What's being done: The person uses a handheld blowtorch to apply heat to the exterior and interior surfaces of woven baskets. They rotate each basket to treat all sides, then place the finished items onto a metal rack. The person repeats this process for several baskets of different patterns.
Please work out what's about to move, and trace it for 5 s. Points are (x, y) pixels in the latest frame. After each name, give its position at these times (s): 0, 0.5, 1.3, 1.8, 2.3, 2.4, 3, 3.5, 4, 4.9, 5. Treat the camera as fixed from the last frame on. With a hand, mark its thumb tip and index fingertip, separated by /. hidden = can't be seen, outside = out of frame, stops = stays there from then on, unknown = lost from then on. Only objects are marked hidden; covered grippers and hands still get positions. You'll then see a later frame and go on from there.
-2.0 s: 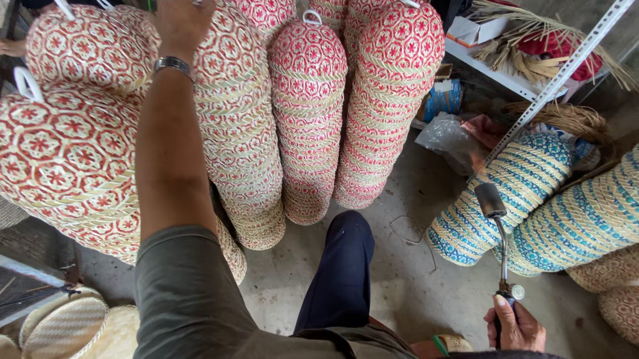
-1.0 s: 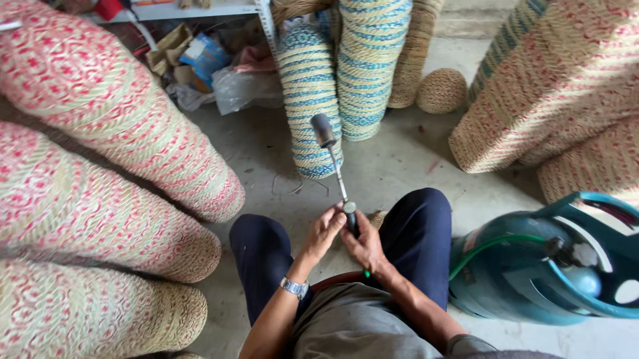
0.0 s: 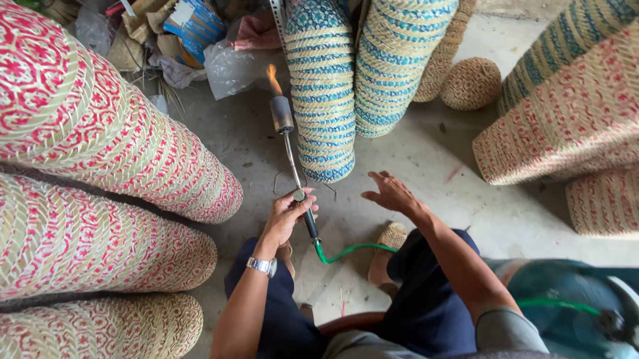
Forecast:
gas blowtorch with green hose: (295, 174) (279, 166) (275, 168) (272, 165) (277, 170) (275, 167) (275, 166) (276, 160) (293, 167) (389, 141) (394, 135)
stack of blue woven baskets: (321, 92) (321, 92) (327, 96) (334, 104) (330, 105) (332, 103) (337, 107) (353, 120) (437, 162) (463, 199) (463, 199)
left hand: (309, 202)/(311, 192) (296, 190)/(298, 184) (291, 187)/(294, 183) (288, 189)/(291, 185) (293, 192)/(296, 187) (293, 192)/(295, 186) (292, 189)/(296, 185) (292, 184)/(295, 179) (306, 192)/(310, 187) (355, 164)/(359, 160) (360, 164)/(351, 152)
right hand: (364, 195)/(370, 171) (326, 80)/(333, 56) (314, 56)/(323, 41) (337, 112)/(344, 91) (328, 78)/(337, 56) (323, 65)/(335, 47) (311, 40)/(325, 17) (349, 93)/(366, 61) (524, 173)/(541, 166) (383, 186)/(381, 187) (389, 183)/(385, 182)

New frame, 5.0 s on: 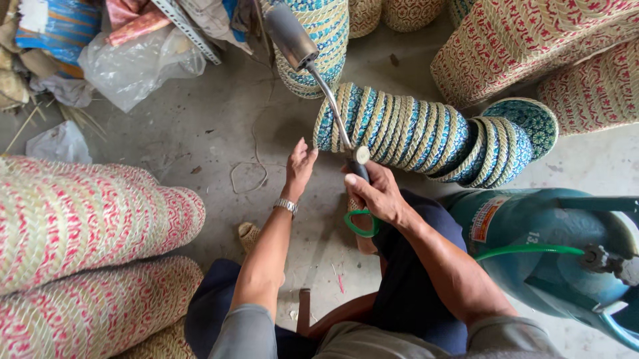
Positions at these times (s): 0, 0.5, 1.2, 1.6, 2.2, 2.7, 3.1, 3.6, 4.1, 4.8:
gas blowtorch with green hose: (337, 120) (307, 138) (305, 154) (301, 205) (343, 239) (395, 238) (343, 303) outside outside outside
blue patterned woven basket: hidden (332, 126) (245, 205) (280, 254) (306, 303) (256, 329) outside outside outside outside
blue patterned woven basket: hidden hidden (266, 191) (303, 238) (342, 289) outside stops
left hand: (316, 148)/(303, 136) (336, 140)/(327, 140) (239, 216)/(241, 210) (285, 262)/(289, 256) (333, 299)/(328, 300) (253, 358)/(253, 342) outside outside outside outside
right hand: (348, 178)/(344, 174) (332, 192)/(337, 182) (328, 202)/(338, 193) (309, 261)/(337, 235) (341, 290)/(367, 269) (386, 273)/(398, 266) (387, 336)/(395, 316) outside outside outside

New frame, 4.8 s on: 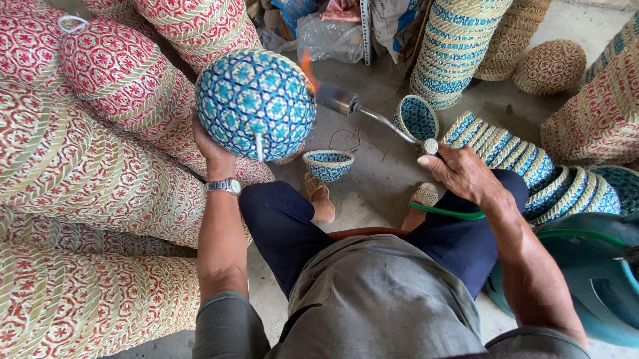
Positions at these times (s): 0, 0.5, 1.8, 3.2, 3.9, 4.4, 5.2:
gas blowtorch with green hose: (393, 128) (388, 134) (380, 135) (392, 104) (383, 114) (372, 108) (379, 105)
blue patterned woven basket: (256, 105) (253, 87) (271, 81) (281, 99) (271, 96) (283, 101) (252, 91)
left hand: (193, 111)/(212, 93) (212, 117)/(229, 95) (228, 97)/(244, 103) (247, 118)/(254, 112) (247, 122)/(249, 112) (258, 119)/(265, 113) (274, 129)/(274, 118)
right hand: (422, 164)/(439, 166) (415, 169)/(433, 174) (409, 162)/(420, 161) (413, 137)/(427, 152) (406, 147)/(421, 162) (403, 141)/(418, 150) (408, 137)/(423, 141)

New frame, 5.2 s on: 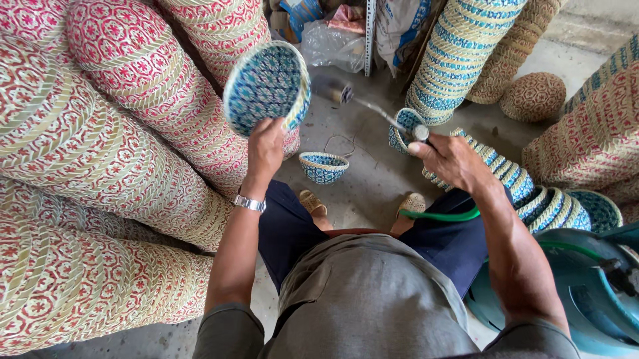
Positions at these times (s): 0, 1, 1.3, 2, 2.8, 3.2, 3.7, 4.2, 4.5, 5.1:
gas blowtorch with green hose: (387, 116) (400, 89) (414, 83) (403, 99) (345, 157) (357, 163) (367, 150) (379, 138) (381, 118) (386, 125)
blue patterned woven basket: (267, 89) (336, 110) (361, 144) (364, 173) (296, 110) (274, 107) (288, 108) (286, 105) (299, 109) (310, 113)
left hand: (283, 128)/(284, 118) (349, 171)/(355, 156) (364, 163)/(349, 130) (322, 159)/(320, 160) (292, 157)/(277, 142) (283, 155)/(260, 141) (295, 158)/(281, 142) (289, 155)/(271, 137) (291, 154)/(283, 146) (283, 142)/(281, 133)
right hand: (413, 148)/(425, 154) (383, 134)/(403, 139) (407, 130)/(422, 131) (409, 139)/(425, 141) (369, 179)/(384, 178) (385, 187)/(397, 185) (386, 182)/(398, 181) (397, 171)/(413, 174) (397, 158)/(416, 163) (399, 159)/(414, 166)

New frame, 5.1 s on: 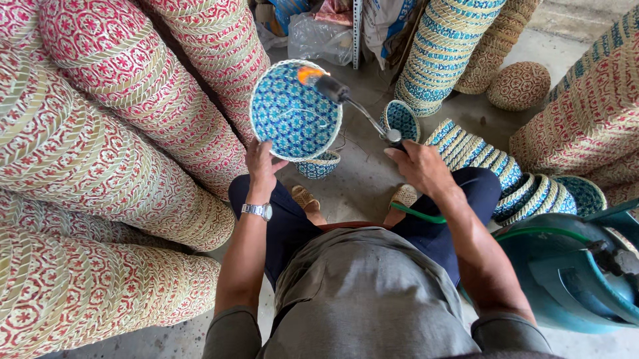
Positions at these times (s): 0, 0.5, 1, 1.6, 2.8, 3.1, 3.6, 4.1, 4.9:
gas blowtorch with green hose: (371, 119) (369, 147) (393, 132) (351, 138) (388, 108) (408, 92) (396, 94) (400, 107) (402, 80)
blue patterned woven basket: (296, 111) (306, 108) (308, 117) (314, 119) (312, 128) (325, 128) (343, 137) (300, 114) (319, 150)
blue patterned woven basket: (318, 167) (318, 167) (318, 167) (318, 167) (318, 167) (318, 167) (318, 167) (318, 167) (315, 123)
left hand: (270, 142)/(268, 133) (276, 135)/(277, 130) (271, 135)/(277, 135) (274, 138)/(277, 131) (284, 153)/(286, 147) (292, 153)/(300, 150) (344, 172)/(327, 143) (279, 123)/(283, 119) (295, 150)/(300, 146)
right hand: (387, 152)/(402, 159) (384, 173)/(400, 175) (407, 164)/(416, 172) (369, 167)/(381, 163) (399, 148)/(410, 156) (398, 129)/(407, 144) (385, 128)/(393, 139) (420, 127)/(422, 145) (409, 101)/(410, 117)

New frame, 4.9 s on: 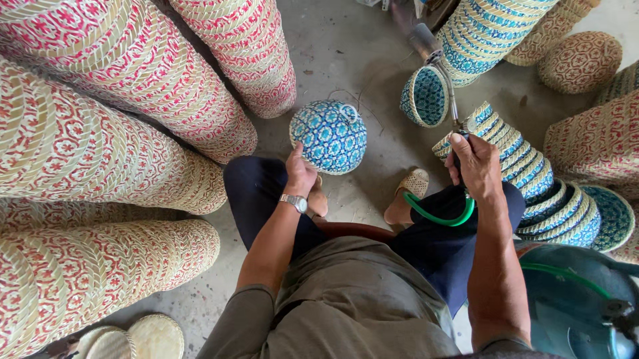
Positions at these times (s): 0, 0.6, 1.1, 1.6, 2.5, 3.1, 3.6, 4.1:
gas blowtorch with green hose: (451, 100) (432, 69) (417, 70) (421, 69) (434, 131) (427, 164) (415, 177) (425, 166)
blue patterned woven basket: (329, 137) (342, 46) (342, 46) (342, 46) (342, 46) (342, 46) (342, 46) hidden
blue patterned woven basket: (325, 136) (325, 123) (312, 127) (323, 139) (312, 98) (287, 86) (277, 69) (277, 82)
left hand: (298, 141)/(306, 135) (327, 122)/(315, 109) (338, 130)/(332, 107) (332, 139)/(326, 135) (264, 90)/(259, 115) (220, 107)/(241, 86) (221, 111)/(243, 87) (198, 96)/(223, 79)
right hand: (454, 134)/(449, 151) (439, 105)/(434, 121) (426, 101)/(424, 120) (426, 101)/(424, 119) (459, 174)/(466, 195) (454, 208)/(462, 227) (439, 217)/(447, 234) (457, 205)/(458, 224)

